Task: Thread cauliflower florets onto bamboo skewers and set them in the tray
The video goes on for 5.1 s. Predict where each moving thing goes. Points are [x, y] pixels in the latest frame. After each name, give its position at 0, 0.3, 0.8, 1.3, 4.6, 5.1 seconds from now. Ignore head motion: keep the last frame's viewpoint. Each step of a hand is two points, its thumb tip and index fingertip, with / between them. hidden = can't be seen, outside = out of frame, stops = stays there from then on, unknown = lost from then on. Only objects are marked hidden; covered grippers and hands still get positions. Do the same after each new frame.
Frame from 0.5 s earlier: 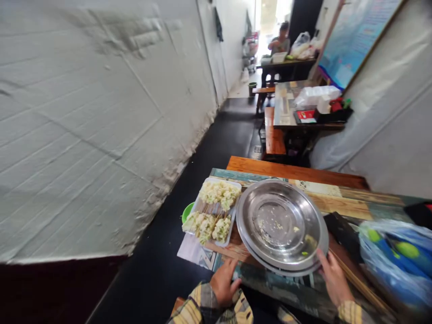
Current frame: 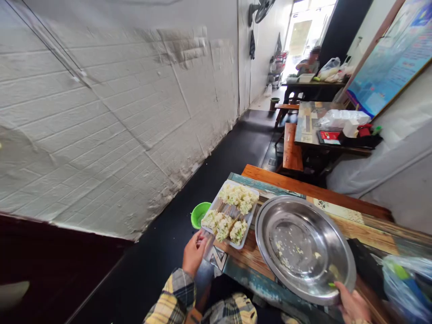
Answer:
white tray of cauliflower skewers: [231, 214] [227, 210] [225, 206] [226, 204] [219, 213] [202, 210]
left hand: [206, 239]/[205, 233] [202, 213]/[201, 207] [212, 204]/[213, 202] [215, 202]/[217, 205] [213, 195]/[209, 193] [196, 200]/[194, 194]

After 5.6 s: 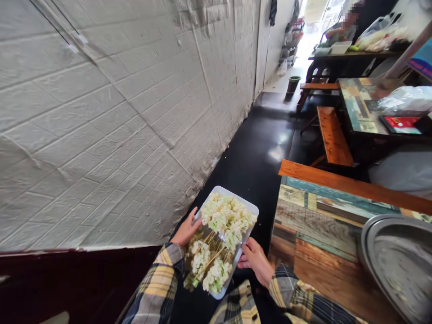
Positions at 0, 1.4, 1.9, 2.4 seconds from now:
white tray of cauliflower skewers: [219, 241] [195, 142] [213, 118] [232, 94]
left hand: [202, 218]/[196, 208] [173, 129]/[179, 133] [206, 103]/[207, 106] [229, 83]/[228, 86]

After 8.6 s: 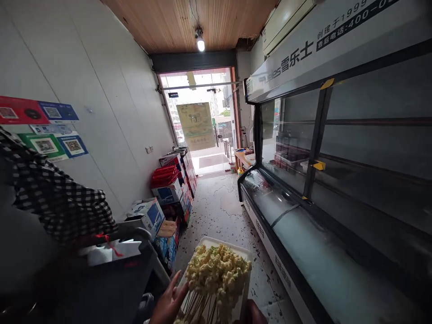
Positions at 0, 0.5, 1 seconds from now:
white tray of cauliflower skewers: [213, 293] [219, 193] [210, 169]
left hand: [187, 277]/[181, 270] [209, 183]/[208, 185] [203, 163]/[201, 167]

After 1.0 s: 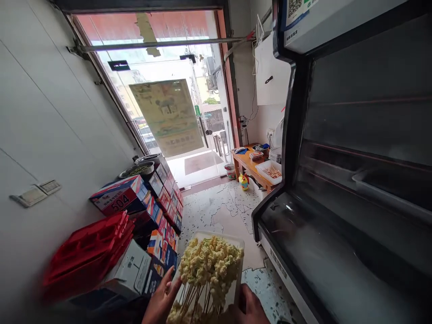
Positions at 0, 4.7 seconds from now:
white tray of cauliflower skewers: [206, 288] [247, 135]
left hand: [180, 262]/[176, 259] [235, 133]/[235, 134]
right hand: [230, 303]/[236, 301] [233, 136]/[237, 134]

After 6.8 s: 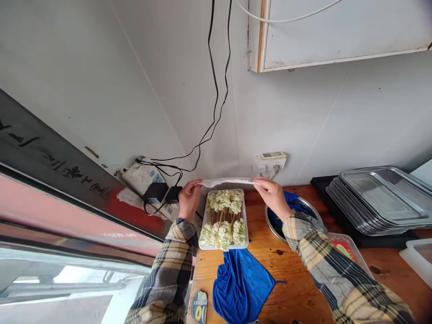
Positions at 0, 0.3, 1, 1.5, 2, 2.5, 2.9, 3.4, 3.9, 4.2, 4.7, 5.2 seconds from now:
white cloth: [227, 182] [224, 199] [227, 197] [228, 201] stops
blue cloth: [242, 285] [242, 285] [242, 285] [242, 285] [260, 285] [290, 308] [257, 307] [229, 265] [239, 274] [246, 290] [239, 275] [230, 236]
left hand: [200, 187]/[202, 184] [205, 209]/[207, 209] [222, 205]/[213, 196] [214, 279]/[211, 273] [264, 296]/[275, 278] outside/[261, 318] [213, 322]/[218, 323] [190, 258]/[190, 257] [241, 266]/[240, 260] [237, 294]/[237, 294] [198, 293]/[202, 291] [195, 229]/[195, 225]
right hand: [256, 186]/[251, 185] [244, 204]/[240, 205] [238, 211]/[236, 198] [263, 279]/[262, 273] [279, 295]/[275, 296] [308, 289]/[307, 295] [296, 298]/[296, 300] [262, 265]/[265, 266] [242, 269]/[238, 267] [247, 274]/[241, 278] [274, 264]/[268, 265] [255, 217]/[252, 216]

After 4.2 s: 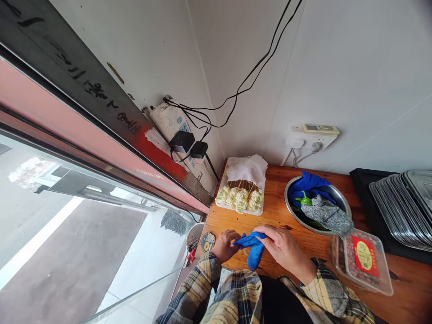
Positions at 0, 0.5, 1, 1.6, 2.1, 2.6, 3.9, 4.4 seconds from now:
blue cloth: [252, 246] [247, 233] [245, 199] [240, 194] [238, 217] [241, 190] [244, 192] [244, 192]
grey knitted cloth: [328, 216] [328, 216] [328, 216] [328, 216] [328, 216] [328, 216] [330, 209] [343, 209]
left hand: [242, 245]/[241, 245] [208, 234]/[211, 233] [211, 185]/[212, 182] [216, 186]/[215, 185] [197, 216]/[195, 213] [218, 171]/[214, 166] [215, 190]/[212, 186] [277, 204]/[270, 194]
right hand: [259, 236]/[252, 237] [287, 236]/[280, 234] [276, 189]/[272, 188] [259, 186]/[260, 181] [279, 222]/[277, 222] [274, 185]/[273, 181] [318, 202]/[320, 205] [394, 211]/[378, 201]

